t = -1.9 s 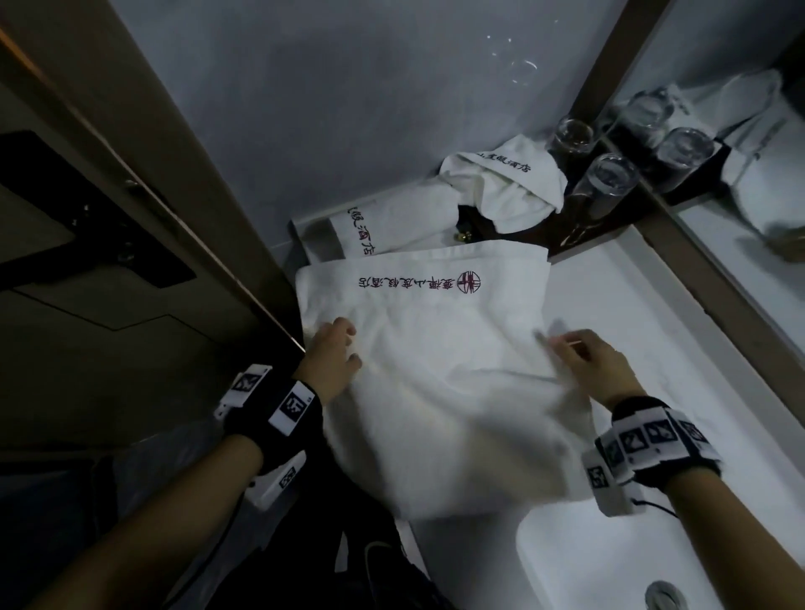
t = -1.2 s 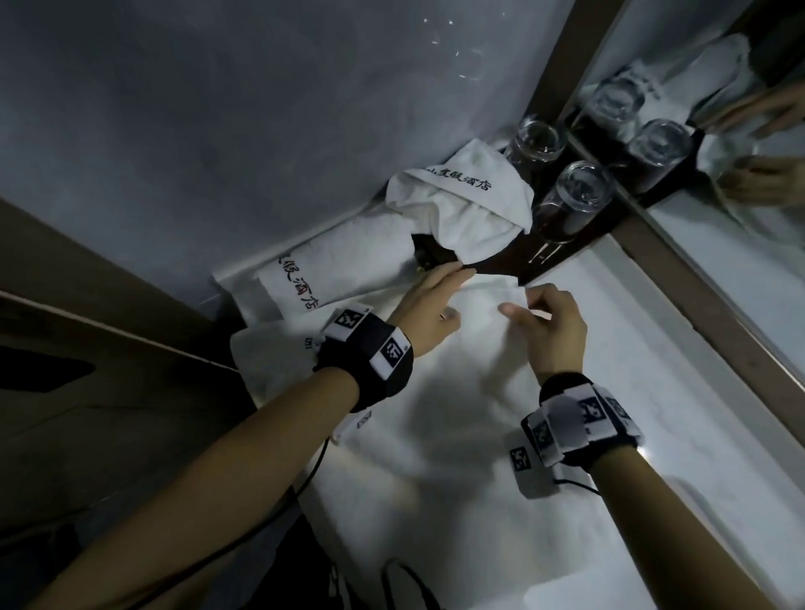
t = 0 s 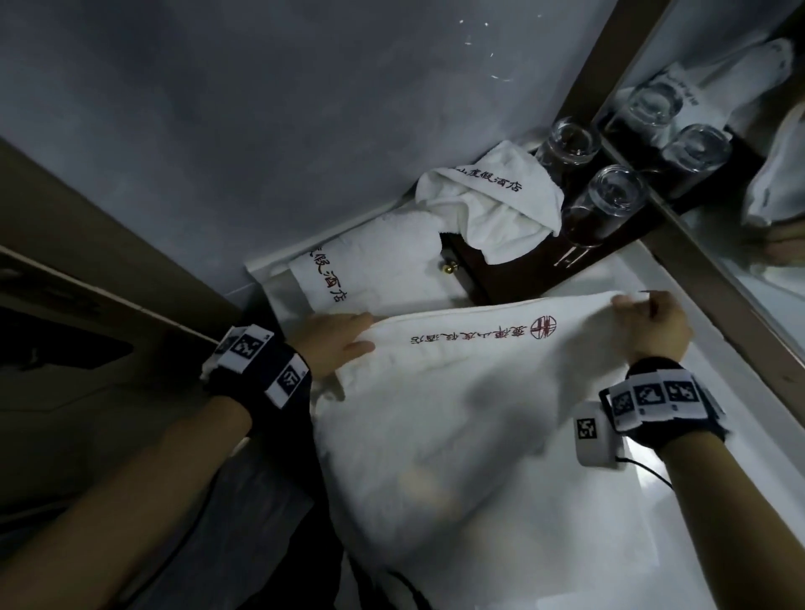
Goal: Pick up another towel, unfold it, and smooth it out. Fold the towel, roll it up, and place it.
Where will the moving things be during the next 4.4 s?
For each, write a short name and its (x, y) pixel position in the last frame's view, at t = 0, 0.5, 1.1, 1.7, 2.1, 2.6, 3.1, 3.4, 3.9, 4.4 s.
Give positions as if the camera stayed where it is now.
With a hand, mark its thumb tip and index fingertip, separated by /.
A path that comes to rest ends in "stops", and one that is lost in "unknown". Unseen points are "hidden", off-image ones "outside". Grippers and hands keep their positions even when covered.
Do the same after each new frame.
white towel with red lettering: (484, 440) (452, 446) (444, 446) (443, 424) (439, 382) (437, 351) (441, 352) (443, 348) (435, 348) (436, 356)
left hand: (376, 341)/(369, 325) (372, 308)/(361, 278) (354, 315)/(362, 321) (314, 278)/(319, 268) (289, 264)/(292, 258) (310, 341)/(324, 270) (429, 509)/(427, 416) (414, 504)/(417, 431) (411, 479)/(418, 433) (461, 502)/(469, 490)
right hand: (627, 302)/(630, 302) (391, 307)/(395, 305) (366, 328)/(377, 311) (476, 335)/(486, 313) (567, 260)/(571, 257) (489, 313)/(489, 279) (447, 509)/(447, 410) (470, 466)/(449, 408) (603, 372)/(594, 373) (557, 351)/(537, 378)

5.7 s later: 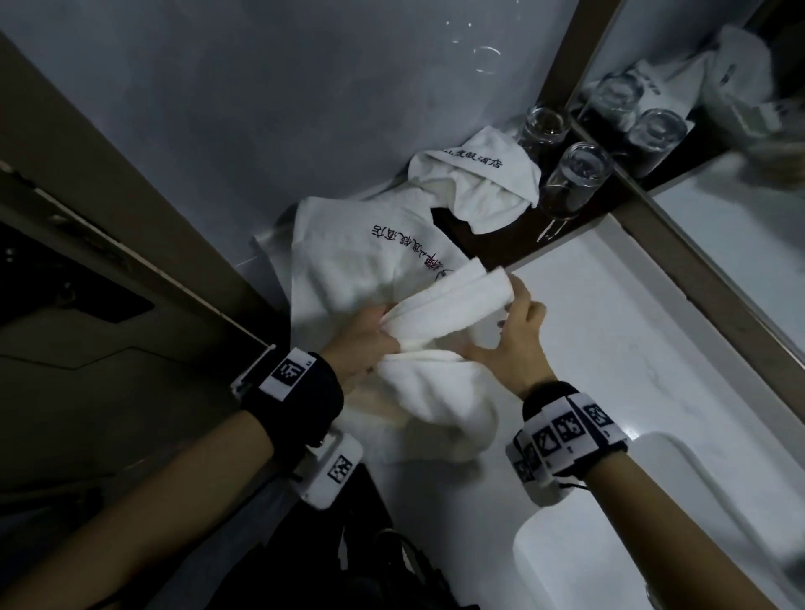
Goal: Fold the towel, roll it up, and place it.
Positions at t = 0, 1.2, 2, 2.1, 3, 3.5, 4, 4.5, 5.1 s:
white towel with red lettering: (400, 330) (389, 344) (432, 368) (435, 355) (438, 336) (430, 326) (422, 318) (425, 321) (425, 338)
left hand: (406, 350)/(427, 318) (293, 273)/(268, 231) (322, 300)/(326, 288) (301, 291)/(313, 278) (283, 269)/(275, 264) (273, 242)/(266, 239) (312, 313)/(302, 260) (322, 375)/(309, 385) (287, 456)/(295, 441)
right hand: (450, 343)/(501, 280) (471, 310)/(479, 304) (539, 255)/(538, 264) (559, 260)/(552, 250) (562, 221)/(575, 227) (554, 199)/(575, 203) (507, 253)/(543, 220) (523, 375)/(563, 349) (576, 382)/(592, 386)

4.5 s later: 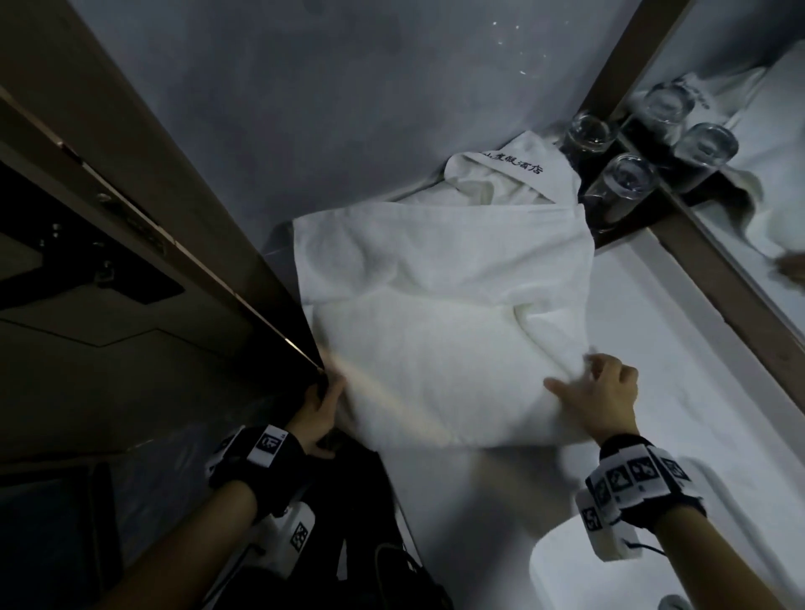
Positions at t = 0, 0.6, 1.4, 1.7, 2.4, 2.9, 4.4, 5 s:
white towel with red lettering: (450, 325) (451, 342) (458, 382) (455, 352) (450, 336) (446, 338) (459, 384) (455, 380)
left hand: (344, 372)/(329, 381) (306, 451)/(314, 436) (287, 465)/(308, 439) (295, 368)/(297, 347) (330, 285)/(320, 273) (336, 300)/(339, 282) (369, 499)/(383, 475) (444, 446)/(439, 350)
right hand: (548, 387)/(590, 363) (604, 399)/(619, 404) (650, 409)/(637, 412) (611, 372)/(607, 358) (561, 278)/(563, 265) (537, 266)/(556, 259) (571, 494)/(544, 448) (553, 356)/(571, 338)

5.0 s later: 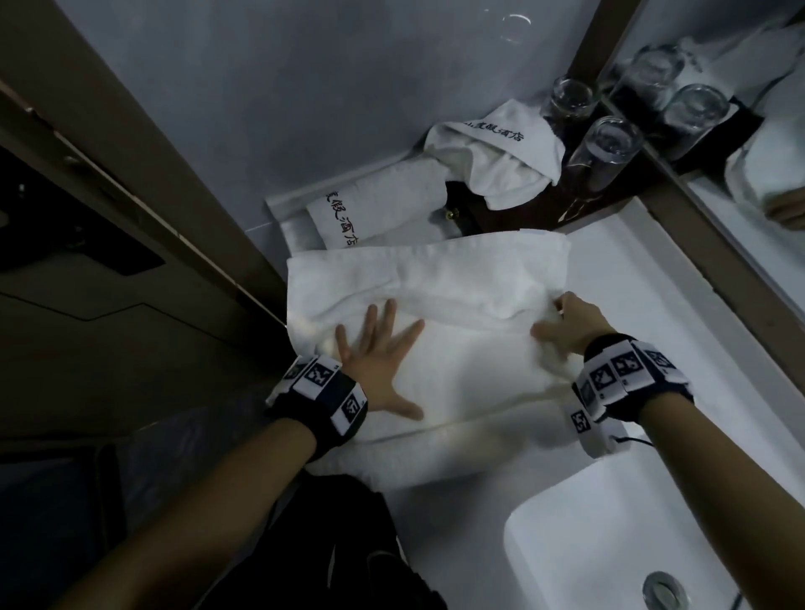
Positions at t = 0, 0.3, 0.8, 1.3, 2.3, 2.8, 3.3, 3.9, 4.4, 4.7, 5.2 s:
white towel with red lettering: (434, 352) (435, 334) (433, 337) (429, 341) (443, 364) (437, 372) (440, 381) (438, 415) (417, 430) (403, 417) (408, 346)
left hand: (421, 416)/(418, 321) (414, 376)/(419, 293) (400, 339)/(400, 284) (435, 489)/(481, 460) (338, 387)/(350, 394) (311, 477)/(306, 470) (309, 484)/(307, 487) (276, 518)/(272, 532) (211, 454)/(221, 446) (160, 451)/(163, 436) (232, 308)/(226, 294)
right hand: (534, 327)/(555, 310) (548, 299)/(568, 279) (496, 318)/(484, 293) (488, 327)/(487, 282) (565, 395)/(601, 405) (566, 399)/(602, 406) (600, 422)/(608, 447) (594, 463)/(599, 474) (656, 418)/(659, 434) (667, 390)/(681, 396) (580, 344)/(582, 318)

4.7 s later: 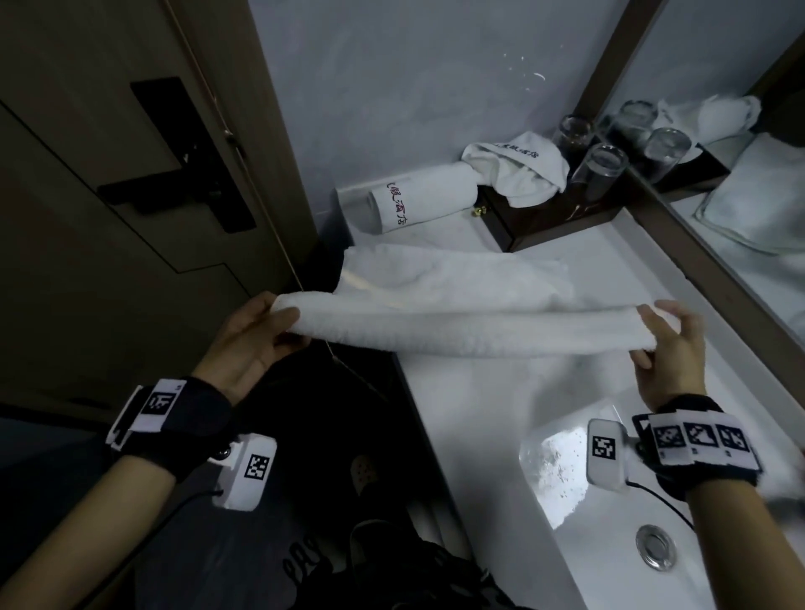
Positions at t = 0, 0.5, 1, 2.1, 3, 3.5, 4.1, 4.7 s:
white towel with red lettering: (459, 308) (454, 283) (448, 293) (456, 294) (467, 296) (446, 298) (445, 288) (449, 268)
left hand: (293, 312)/(294, 304) (329, 241)/(330, 228) (346, 272)/(338, 243) (388, 322)/(437, 285) (448, 246)/(452, 246) (439, 344)/(464, 311) (414, 398)/(465, 336) (450, 298)/(451, 317)
right hand: (645, 310)/(653, 306) (582, 297)/(583, 278) (565, 259)/(570, 277) (484, 294)/(501, 263) (474, 314)/(496, 316) (486, 331)/(524, 314) (507, 325)/(517, 310) (498, 320)/(499, 299)

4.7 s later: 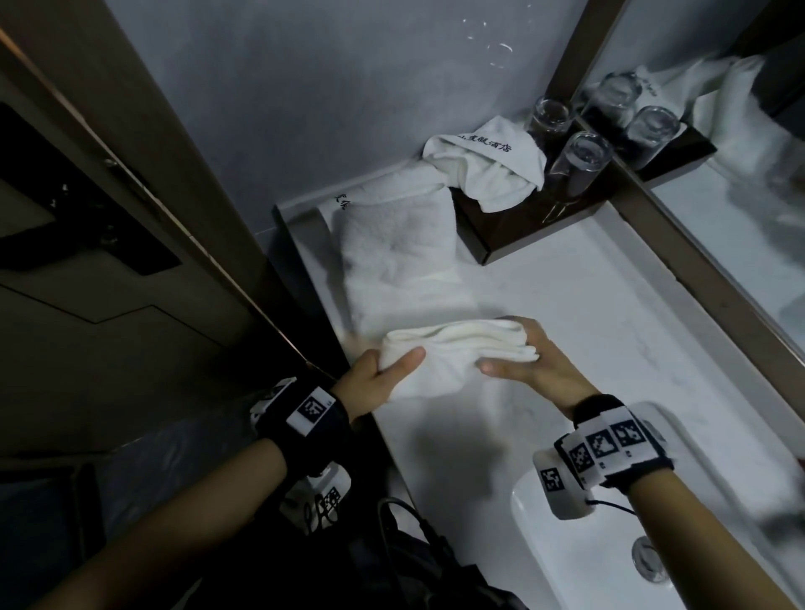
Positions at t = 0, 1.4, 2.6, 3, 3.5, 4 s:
white towel with red lettering: (418, 308) (414, 329) (416, 325) (421, 343) (419, 335) (422, 325)
left hand: (421, 349)/(425, 363) (381, 413)/(389, 370) (379, 380)/(390, 322) (383, 376)/(385, 354) (379, 326)/(360, 312) (390, 385)/(394, 327)
right hand: (479, 369)/(479, 341) (474, 413)/(454, 368) (453, 397)/(450, 332) (454, 392)/(450, 341) (450, 319)/(468, 318) (457, 299)/(477, 278)

